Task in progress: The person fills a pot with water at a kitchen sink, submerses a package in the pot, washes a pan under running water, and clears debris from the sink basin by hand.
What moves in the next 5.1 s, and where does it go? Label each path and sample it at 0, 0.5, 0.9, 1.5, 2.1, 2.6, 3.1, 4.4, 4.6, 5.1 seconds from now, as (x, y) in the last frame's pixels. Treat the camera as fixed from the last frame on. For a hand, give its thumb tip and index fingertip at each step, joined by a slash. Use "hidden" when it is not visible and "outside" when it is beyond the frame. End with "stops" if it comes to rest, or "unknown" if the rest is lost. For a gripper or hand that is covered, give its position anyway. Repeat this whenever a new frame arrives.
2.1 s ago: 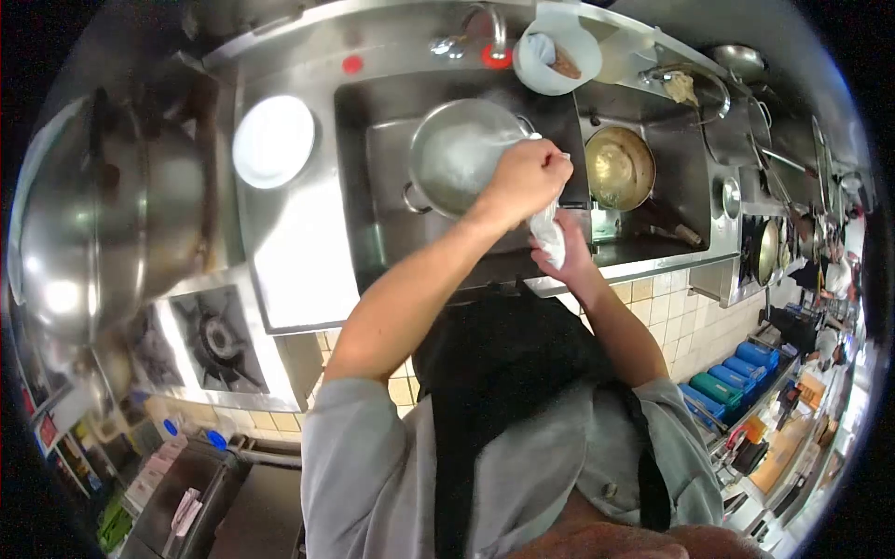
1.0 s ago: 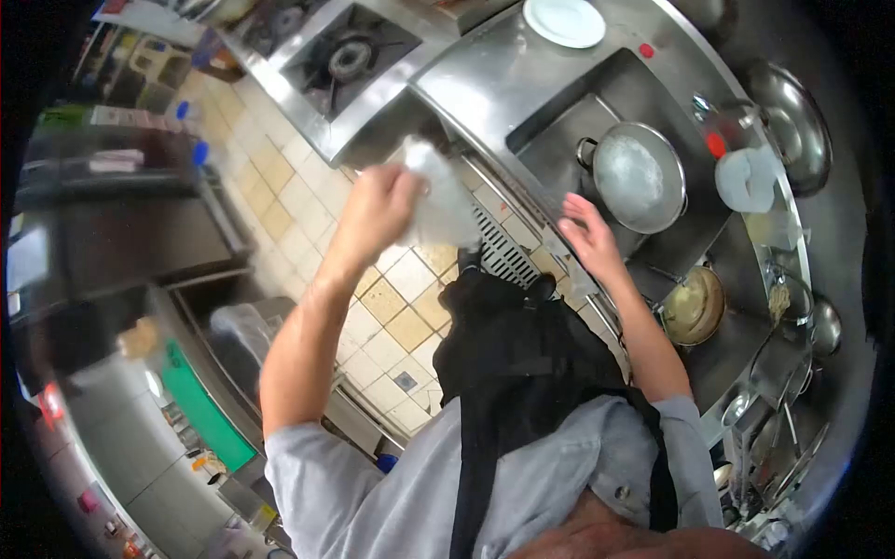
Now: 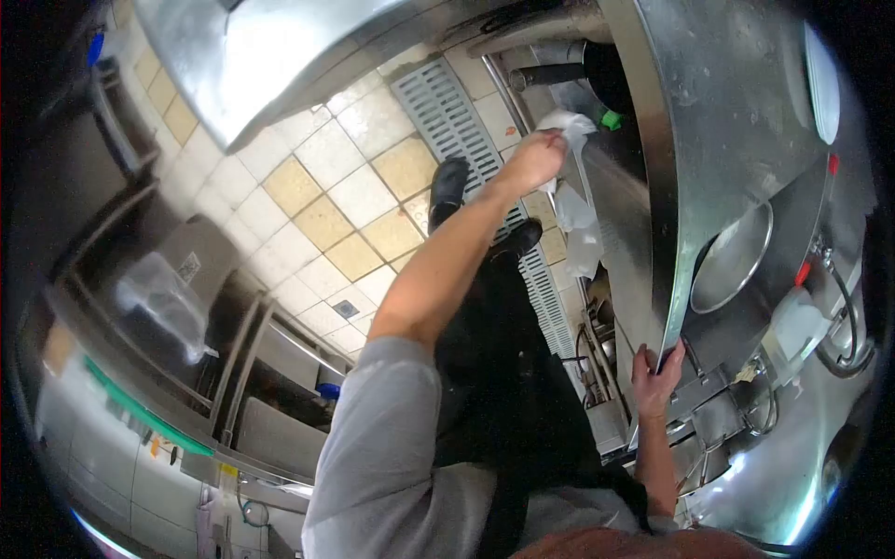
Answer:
white plastic bag: (565, 133) (585, 118) (592, 115) hidden hidden hidden hidden hidden hidden hidden
left hand: (559, 146)/(557, 139) (571, 114)/(573, 115) (580, 102)/(587, 116) (391, 210)/(410, 180) (824, 391)/(811, 360) (837, 276)/(835, 247) (830, 234)/(820, 220) (811, 298)/(802, 292) (814, 340)/(803, 328) (810, 321)/(802, 302)
right hand: (644, 353)/(671, 333) (644, 354)/(670, 334) (644, 359)/(672, 340) (656, 372)/(678, 346) (689, 425)/(688, 417) (696, 427)/(693, 419) (770, 381)/(767, 372) (823, 334)/(814, 312) (826, 324)/(817, 299) (797, 354)/(797, 332)

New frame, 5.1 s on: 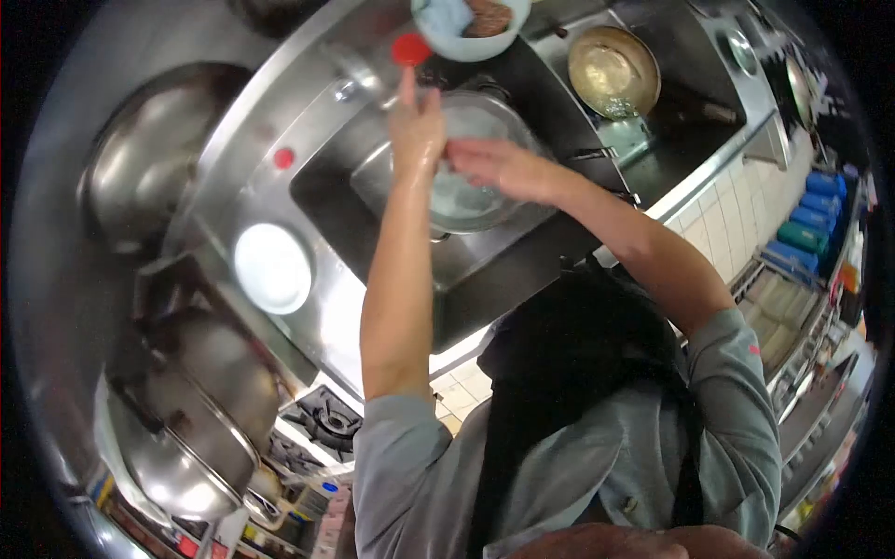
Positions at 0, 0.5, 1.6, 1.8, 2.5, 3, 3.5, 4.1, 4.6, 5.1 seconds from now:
left hand: (424, 82)/(423, 81) (439, 113)/(438, 123) (436, 137)/(437, 137) (435, 138)/(435, 140) (440, 139)/(438, 133) (429, 137)/(429, 128) (442, 138)/(439, 129) (436, 139)/(433, 132) (437, 138)/(434, 128) (444, 139)/(439, 130)
right hand: (463, 157)/(446, 148) (598, 226)/(589, 210) (609, 227)/(612, 221) (610, 228)/(613, 222) (610, 224)/(605, 212) stops

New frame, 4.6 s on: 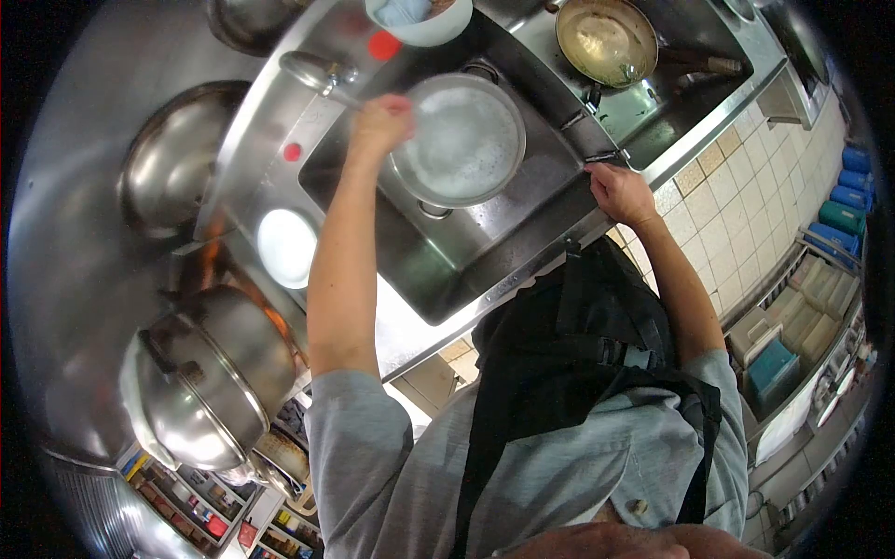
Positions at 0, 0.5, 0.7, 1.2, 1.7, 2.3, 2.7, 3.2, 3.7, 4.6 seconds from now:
left hand: (407, 117)/(407, 108) (412, 116)/(410, 109) (414, 114)/(412, 110) (408, 113)/(403, 107) (356, 136)/(353, 133) (323, 85)/(334, 90) (323, 88)/(333, 86) (319, 88)/(329, 86) (337, 85)/(335, 91) outside
right hand: (597, 181)/(592, 169) (597, 181)/(592, 171) (598, 181)/(592, 170) (597, 184)/(591, 171) (597, 181)/(592, 170) (594, 181)/(589, 167) (597, 182)/(592, 170) (597, 176)/(591, 164) (687, 203)/(685, 194) (767, 145)/(761, 135)

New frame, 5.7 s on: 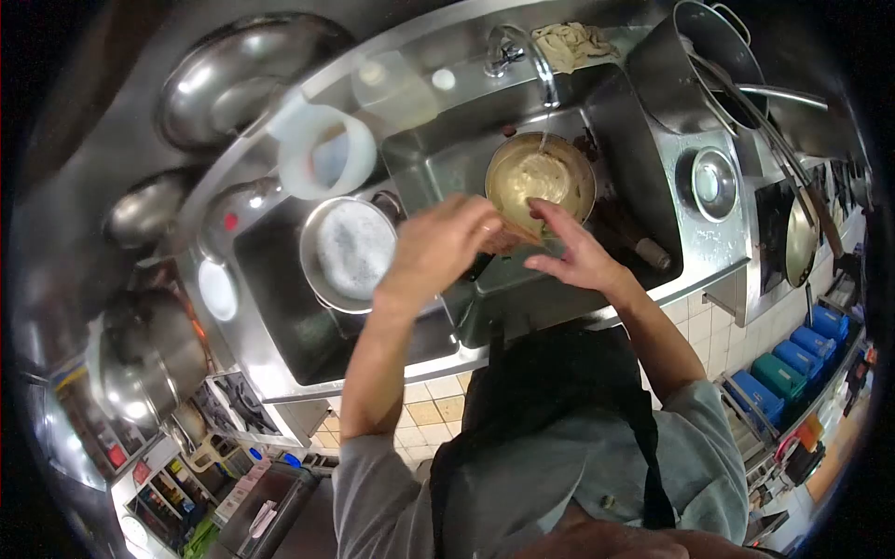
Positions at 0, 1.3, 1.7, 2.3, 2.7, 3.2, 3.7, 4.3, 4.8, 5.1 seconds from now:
brown scouring pad: (515, 228) (549, 179) (531, 226) (537, 188) (540, 181) (522, 170) (509, 206) (510, 197) (499, 206) (542, 227)
black-handled frying pan: (541, 179) (538, 186) (533, 195) (525, 217) stops
left hand: (490, 220)/(482, 205) (501, 227)/(487, 219) (523, 264)/(508, 270) (510, 275)/(501, 290) (512, 275)/(503, 290) (510, 275)/(502, 289) (513, 273)/(505, 289) (510, 269)/(502, 283) stops
right hand: (532, 255)/(534, 202) (556, 186)/(555, 172) (538, 239)/(539, 235) (534, 199)/(532, 193) (534, 189)/(532, 181) (519, 178)/(519, 174) (502, 209)/(502, 202) (506, 203)/(502, 196) (497, 211)/(494, 204) (538, 236)/(535, 231)

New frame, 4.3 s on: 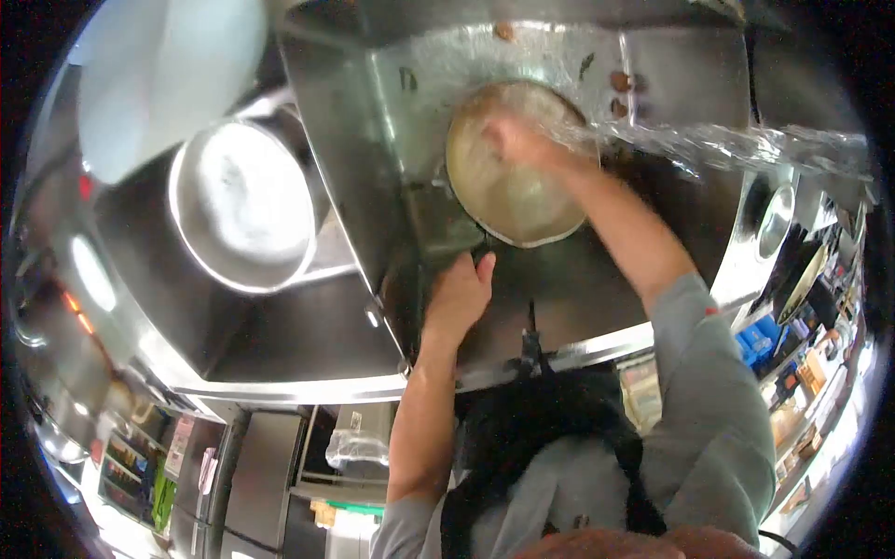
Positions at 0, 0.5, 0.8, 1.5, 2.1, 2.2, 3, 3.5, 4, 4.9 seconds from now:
brown scouring pad: (494, 126) (477, 138) (532, 179) (495, 198) (629, 41) (610, 45) (547, 102) (590, 177) (142, 74) (135, 98)
black-handled frying pan: (522, 164) (517, 160) (522, 158) (538, 175) (567, 170) (594, 180) (584, 267) (537, 207) (564, 224) (642, 154)
left hand: (489, 253)/(470, 265) (483, 254)/(464, 264) (488, 252)/(468, 257) (534, 280)/(529, 294) (455, 317)/(425, 297) (460, 343)/(434, 321) (429, 376)/(414, 364) (410, 350)/(393, 330) (514, 358)/(506, 353) (690, 112)/(682, 103)
right hand: (487, 135)/(482, 123) (474, 148)/(470, 135) (528, 192)/(522, 184) (508, 215)/(506, 206) (719, 132)/(723, 96) (711, 142)/(720, 104) (575, 142)/(572, 118) (623, 262)/(626, 234) unknown

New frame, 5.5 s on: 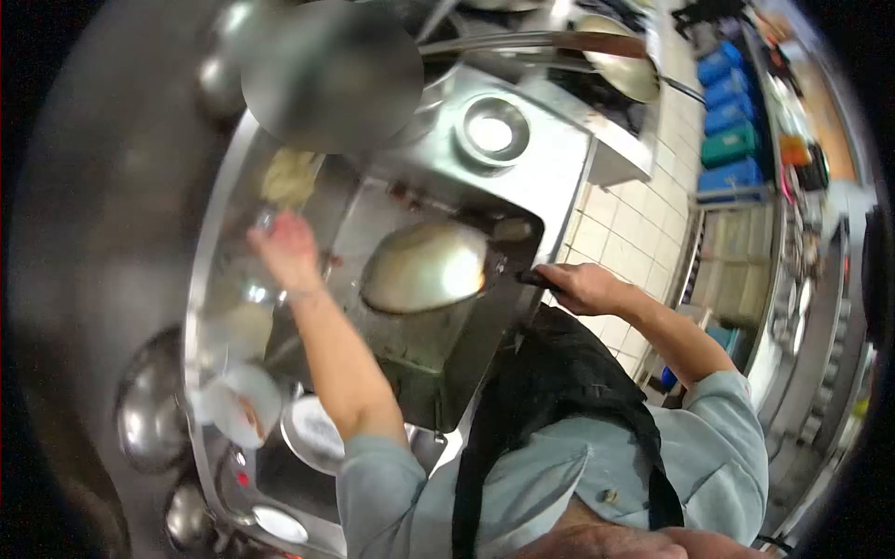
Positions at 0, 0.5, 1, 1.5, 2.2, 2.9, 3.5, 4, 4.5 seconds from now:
black-handled frying pan: (427, 267) (560, 233) (719, 209) (722, 205) (744, 88) (653, 50) (664, 53) (664, 51) (691, 86)
black-handled frying pan: (617, 57) (617, 57) (617, 57) (617, 57) (617, 57) (617, 57) (617, 57) (645, 91) (661, 109)
left hand: (250, 229)/(276, 214) (247, 222)/(264, 218) (520, 297)/(476, 295) (523, 324)/(512, 321) (523, 323)/(509, 318) (685, 137)/(670, 138) (701, 106)/(686, 104) (707, 116)/(687, 111) (716, 145)/(698, 140)
right hand: (560, 296)/(542, 268) (663, 324)/(664, 289) (722, 309)/(725, 293) (725, 264)/(721, 260) (766, 171)/(757, 161) (697, 116)/(688, 118) (693, 73)/(685, 81) (693, 101)/(688, 113) (714, 132)/(706, 137)

